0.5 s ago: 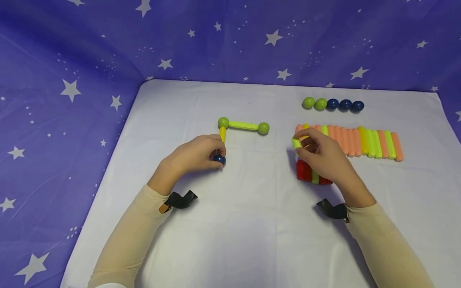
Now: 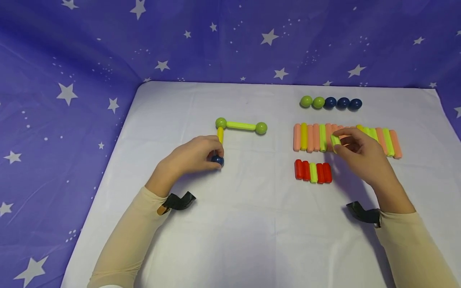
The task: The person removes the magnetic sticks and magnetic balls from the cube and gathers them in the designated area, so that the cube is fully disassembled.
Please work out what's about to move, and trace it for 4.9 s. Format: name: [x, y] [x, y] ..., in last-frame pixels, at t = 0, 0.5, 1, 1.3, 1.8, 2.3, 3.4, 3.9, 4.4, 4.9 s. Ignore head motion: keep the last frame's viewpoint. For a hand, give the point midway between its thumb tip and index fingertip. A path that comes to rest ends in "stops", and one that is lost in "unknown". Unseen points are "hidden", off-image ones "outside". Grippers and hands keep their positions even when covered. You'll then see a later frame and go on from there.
short lime green magnetic stick: [336, 142] [335, 170] stops
green magnetic ball: [261, 128] [261, 128] [261, 128] [261, 128] [258, 131] [272, 140] [373, 101] [366, 104] [363, 104] [368, 105]
long lime green magnetic stick: [241, 126] [241, 126] [241, 126] [241, 126] [240, 129] [243, 133] [247, 136] [247, 135] [247, 135] [249, 138]
green magnetic ball: [220, 123] [220, 123] [220, 123] [221, 123] [222, 127] [224, 130] [227, 133] [227, 133] [228, 133] [232, 137]
yellow magnetic stick: [220, 138] [220, 138] [220, 138] [220, 138] [218, 146] [220, 150] [225, 152] [225, 151] [225, 152] [229, 157]
dark blue magnetic ball: [218, 161] [217, 160] [217, 161] [217, 161] [216, 164] [218, 171] [223, 173] [222, 173] [224, 174] [227, 177]
left hand: [219, 164] [219, 164] [220, 152] [224, 126] [229, 127] [230, 131] [229, 133] [229, 133] [230, 133] [234, 136]
right hand: [334, 139] [332, 166] [316, 149] [276, 135] [253, 132] [266, 140] [373, 100] [368, 102] [356, 94] [249, 146]

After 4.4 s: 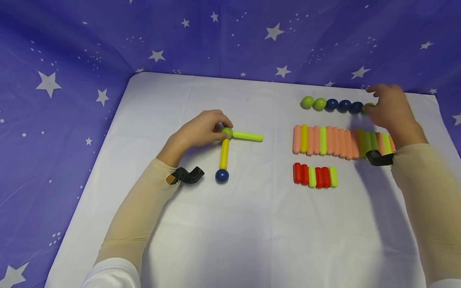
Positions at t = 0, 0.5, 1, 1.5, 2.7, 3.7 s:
long lime green magnetic stick: [248, 136] [250, 140] [251, 152] [320, 144] [403, 142] [406, 146]
green magnetic ball: [227, 133] [231, 138] [231, 138] [233, 138] [235, 138] [262, 159]
yellow magnetic stick: [224, 154] [228, 160] [229, 160] [231, 160] [232, 160] [245, 162]
dark blue magnetic ball: [222, 176] [225, 180] [228, 180] [228, 180] [228, 180] [215, 166]
left hand: [229, 133] [234, 136] [233, 137] [234, 136] [229, 138] [237, 163]
right hand: [361, 97] [248, 148] [251, 159] [320, 148] [404, 138] [257, 159]

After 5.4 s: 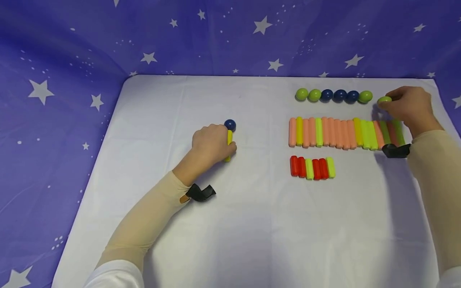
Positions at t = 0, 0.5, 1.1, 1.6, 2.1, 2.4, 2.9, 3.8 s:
yellow magnetic stick: [229, 146] [228, 139] [231, 143] [242, 158] [241, 158] [240, 154] stops
dark blue magnetic ball: [230, 126] [233, 124] [244, 135] [259, 164] [272, 182] [293, 189] [368, 133] [390, 103]
left hand: [226, 147] [223, 142] [226, 147] [239, 160] [235, 160] stops

